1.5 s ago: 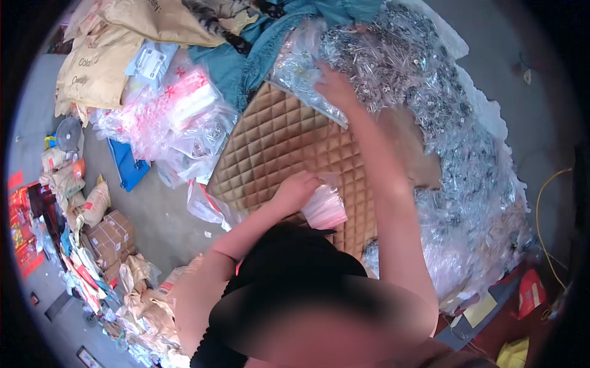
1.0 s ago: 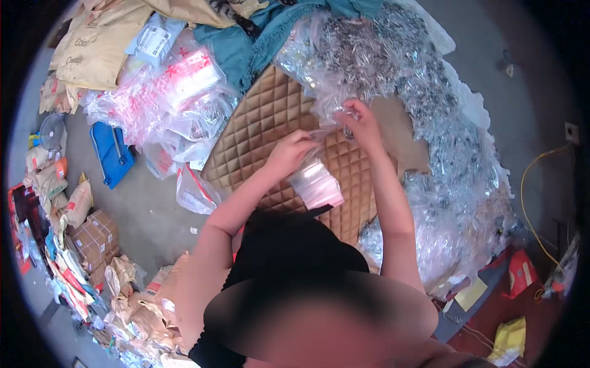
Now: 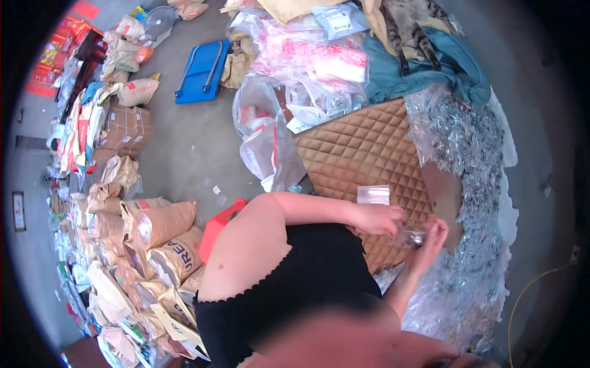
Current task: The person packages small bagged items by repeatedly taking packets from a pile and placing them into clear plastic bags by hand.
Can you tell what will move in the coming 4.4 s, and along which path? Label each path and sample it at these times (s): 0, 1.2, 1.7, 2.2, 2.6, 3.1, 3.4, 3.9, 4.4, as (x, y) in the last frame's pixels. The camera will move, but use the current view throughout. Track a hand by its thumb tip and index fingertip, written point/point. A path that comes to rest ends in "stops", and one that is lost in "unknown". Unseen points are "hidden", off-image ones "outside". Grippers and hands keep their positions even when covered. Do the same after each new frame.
clear zip bag: (411, 237) (406, 251) (405, 269) hidden hidden hidden hidden hidden hidden
bunch of small hardware packets: (416, 238) (404, 252) hidden hidden hidden hidden hidden hidden hidden
clear zip bag: hidden hidden hidden (378, 200) (401, 200) (405, 190) (403, 172) (389, 175) (399, 176)
bunch of small hardware packets: hidden hidden hidden hidden (461, 216) (465, 218) (479, 227) (420, 161) (432, 190)
left hand: (388, 239)/(390, 239) (369, 212)/(387, 203) (364, 207)/(368, 204) (369, 200)/(366, 197) (396, 194)/(397, 194) (401, 199)/(402, 193) (395, 172)/(396, 166) (370, 180)/(379, 167) (390, 179)/(395, 179)
right hand: (425, 224)/(427, 218) (413, 258)/(415, 257) (415, 278)/(412, 279) (435, 277)/(437, 278) (461, 217)/(466, 219) (467, 217)/(473, 215) (479, 220)/(481, 219) (423, 148)/(427, 147) (431, 186)/(434, 185)

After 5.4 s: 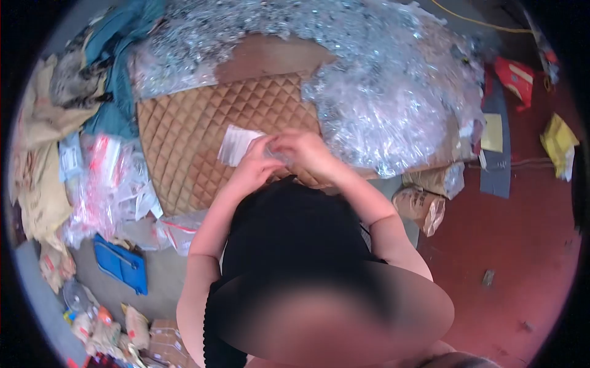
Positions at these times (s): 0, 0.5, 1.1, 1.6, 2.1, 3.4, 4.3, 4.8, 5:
clear zip bag: (275, 152) (293, 155) (315, 129) (327, 132) hidden hidden hidden hidden hidden
bunch of small hardware packets: (277, 153) (293, 156) (315, 133) (327, 138) hidden hidden hidden hidden hidden
clear zip bag: hidden hidden hidden hidden (238, 148) (191, 114) (234, 134) (252, 152) (261, 158)
bunch of small hardware packets: hidden hidden hidden hidden (355, 26) (200, 60) (257, 125) (251, 151) (261, 158)
left hand: (279, 169)/(282, 163) (288, 166)/(294, 161) (251, 167)/(244, 141) (235, 165)/(237, 153) (231, 151)/(232, 147) (197, 132)/(187, 119) (229, 151)/(233, 142) (255, 167)/(259, 160) (265, 174)/(270, 166)
right hand: (282, 152)/(282, 151) (306, 166)/(305, 162) (321, 139)/(313, 125) (331, 144)/(322, 130) (353, 29)/(354, 23) (195, 56)/(191, 51) (251, 129)/(237, 123) (260, 154)/(251, 145) (266, 157)/(255, 153)

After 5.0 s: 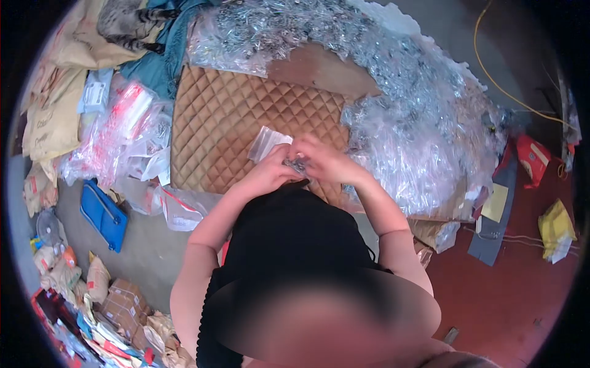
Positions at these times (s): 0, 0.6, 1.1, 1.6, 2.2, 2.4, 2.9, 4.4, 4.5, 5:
clear zip bag: (296, 166) (320, 139) (375, 104) hidden hidden hidden hidden hidden hidden hidden
bunch of small hardware packets: (298, 167) (315, 144) hidden hidden hidden hidden hidden hidden hidden hidden
clear zip bag: hidden hidden hidden (264, 145) (256, 132) (247, 135) (231, 124) (230, 119) (246, 113) (294, 148)
bunch of small hardware packets: hidden hidden hidden (375, 74) (246, 56) (264, 54) (273, 74) (270, 63) (275, 83) (301, 147)
left hand: (295, 182)/(302, 176) (296, 132)/(303, 124) (260, 164)/(268, 154) (258, 156)/(257, 154) (257, 135)/(254, 133) (251, 142)/(243, 141) (221, 134)/(222, 120) (226, 124)/(228, 118) (239, 126)/(243, 120) (288, 167)/(296, 162)
right hand: (305, 168)/(296, 161) (337, 144)/(338, 140) (389, 107)/(394, 102) (371, 73)/(375, 68) (235, 50)/(241, 52) (256, 51)/(260, 50) (275, 67)/(277, 59) (268, 66)/(270, 54) (273, 87)/(275, 73) (299, 149)/(300, 135)

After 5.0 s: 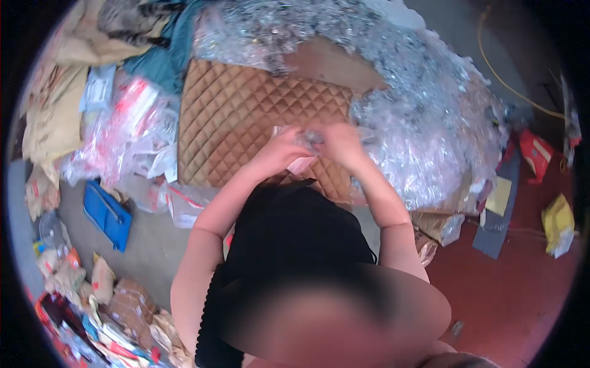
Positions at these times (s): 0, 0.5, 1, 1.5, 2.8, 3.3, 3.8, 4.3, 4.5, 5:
stack of red-striped zip bags: (300, 161) (300, 161) (300, 161) (300, 161) (300, 161) (300, 161) (300, 161) (300, 161) (286, 148) (284, 144)
heap of filled clear bags: (415, 156) (415, 156) (415, 156) (423, 157) (429, 155) (439, 153) (433, 150) stops
clear zip bag: (308, 141) (334, 153) (363, 134) hidden hidden hidden hidden hidden hidden hidden
bunch of small hardware packets: (315, 140) (336, 153) (360, 138) hidden hidden hidden hidden hidden hidden hidden
left hand: (302, 160)/(310, 155) (325, 169)/(334, 168) (345, 105)/(351, 80) (346, 142)/(373, 112) (378, 178)/(383, 143) (395, 179)/(396, 145) (370, 162)/(374, 147) (278, 168)/(279, 150) (273, 161)/(274, 155) (251, 125)/(256, 121)
right hand: (313, 142)/(314, 127) (337, 176)/(331, 159) (370, 135)/(370, 131) (366, 187)/(364, 172) (397, 188)/(420, 199) (417, 182)/(438, 189) (413, 198)/(427, 201) (338, 160)/(337, 151) (296, 146)/(296, 133) (279, 76)/(283, 66)

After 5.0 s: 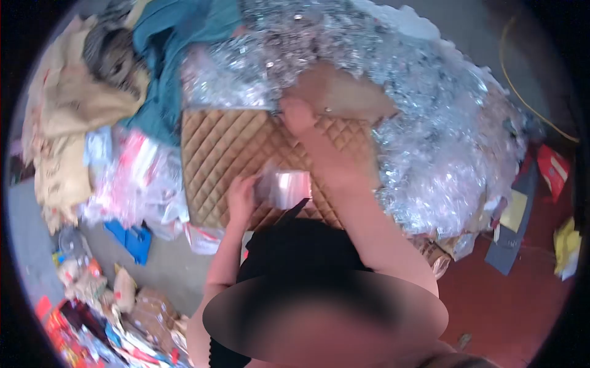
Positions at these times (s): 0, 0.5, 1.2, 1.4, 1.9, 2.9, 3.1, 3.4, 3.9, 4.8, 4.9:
clear zip bag: (266, 182) (281, 167) (251, 143) (248, 175) (259, 150) (332, 213) (364, 206) (388, 176) hidden hidden hidden
bunch of small hardware packets: hidden (389, 85) (254, 95) (246, 89) (290, 101) (336, 217) (360, 212) hidden hidden hidden hidden
clear zip bag: hidden hidden hidden hidden hidden hidden hidden hidden (273, 182) (273, 174) (267, 163)
bunch of small hardware packets: hidden hidden hidden hidden hidden hidden hidden hidden (355, 79) (395, 88) (348, 98)
left hand: (252, 183)/(257, 177) (285, 167)/(276, 165) (245, 173)/(234, 148) (236, 183)/(231, 168) (258, 164)/(259, 159) (318, 226)/(323, 224) (298, 204)/(297, 179) (279, 215)/(281, 204) (269, 186)/(270, 182) (268, 171)/(264, 168) (258, 172)/(258, 167)
right hand: (279, 115)/(283, 103) (377, 89)/(387, 79) (258, 91)/(248, 87) (245, 90)/(239, 88) (285, 100)/(288, 90) (338, 228)/(336, 218) (387, 211)/(386, 206) (404, 163)/(407, 154) (356, 80)/(360, 80) (390, 91)/(389, 84) (352, 94)/(351, 87)

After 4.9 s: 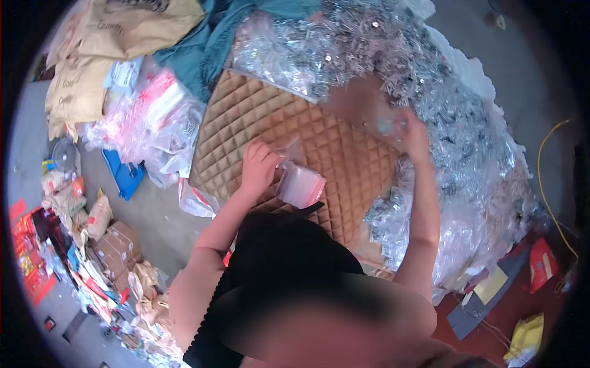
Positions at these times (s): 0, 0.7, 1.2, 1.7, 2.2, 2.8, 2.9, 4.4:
clear zip bag: (290, 155) (268, 155) (297, 180) (288, 191) (274, 184) (318, 222) (328, 224) hidden
bunch of small hardware packets: (392, 123) (323, 85) (330, 141) (333, 152) (338, 151) (320, 224) (337, 225) hidden
left hand: (278, 160)/(280, 155) (258, 157)/(261, 151) (287, 189)/(294, 185) (282, 200)/(287, 196) (268, 191)/(271, 186) (309, 229)/(316, 229) (310, 235)/(317, 234) (285, 181)/(286, 178)
right hand: (397, 121)/(399, 114) (318, 86)/(320, 81) (344, 141)/(346, 136) (345, 156)/(342, 146) (348, 148)/(350, 144) (324, 221)/(325, 213) (335, 221)/(337, 212) (445, 149)/(449, 139)

